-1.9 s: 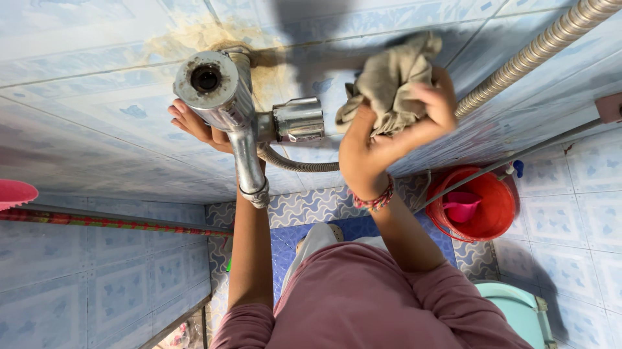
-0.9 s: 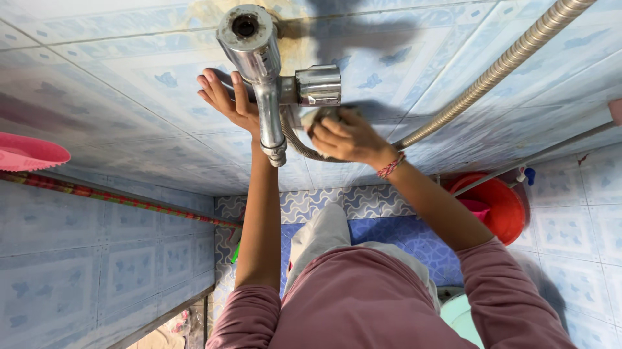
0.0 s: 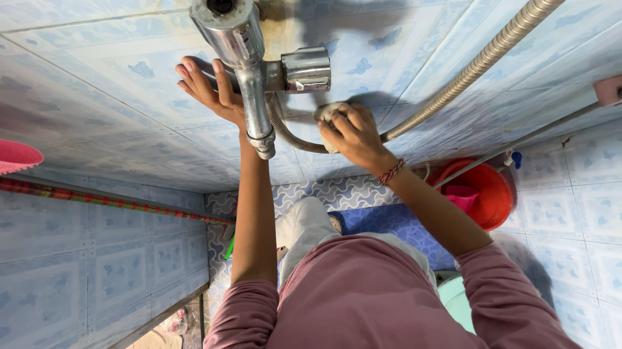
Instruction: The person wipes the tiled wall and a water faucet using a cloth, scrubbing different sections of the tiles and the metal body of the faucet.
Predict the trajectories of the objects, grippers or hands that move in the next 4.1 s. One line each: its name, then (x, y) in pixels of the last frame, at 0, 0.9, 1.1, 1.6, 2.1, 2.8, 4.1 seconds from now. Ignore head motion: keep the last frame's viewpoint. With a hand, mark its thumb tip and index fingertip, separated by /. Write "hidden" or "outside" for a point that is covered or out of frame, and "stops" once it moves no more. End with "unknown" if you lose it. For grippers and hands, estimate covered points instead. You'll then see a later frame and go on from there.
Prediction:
crumpled grey-beige cloth: (332, 121) (351, 96) (344, 108) (385, 68) (373, 100) (363, 127) (344, 139)
left hand: (259, 72)/(217, 64) (263, 91)/(213, 73) (267, 87)/(212, 71) (232, 75)/(209, 70) (249, 85)/(195, 72) (266, 133)/(238, 99) (269, 144)/(275, 127)
right hand: (326, 131)/(322, 124) (340, 100)/(350, 89) (335, 114)/(352, 98) (363, 74)/(389, 59) (357, 109)/(385, 91) (356, 142)/(370, 111) (336, 140)/(342, 127)

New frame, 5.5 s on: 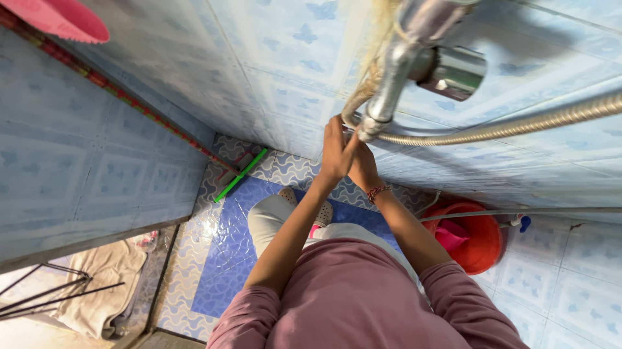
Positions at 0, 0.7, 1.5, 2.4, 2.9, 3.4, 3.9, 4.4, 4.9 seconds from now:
crumpled grey-beige cloth: hidden (316, 118) (298, 119) (326, 137) (277, 134) (242, 117) (293, 134) (311, 119) (325, 169)
left hand: (360, 128)/(346, 118) (317, 130)/(308, 122) (308, 116)/(294, 117) (314, 134)/(319, 139) (267, 122)/(268, 123) (223, 108)/(222, 119) (281, 122)/(284, 130) (327, 122)/(312, 111) (333, 177)/(325, 160)
right hand: (338, 152)/(339, 140) (327, 143)/(316, 126) (337, 127)/(334, 114) (331, 124)/(327, 110) (331, 130)/(326, 118) (334, 131)/(329, 119) (326, 137)/(323, 121) (329, 170)/(328, 159) (335, 165)/(340, 153)

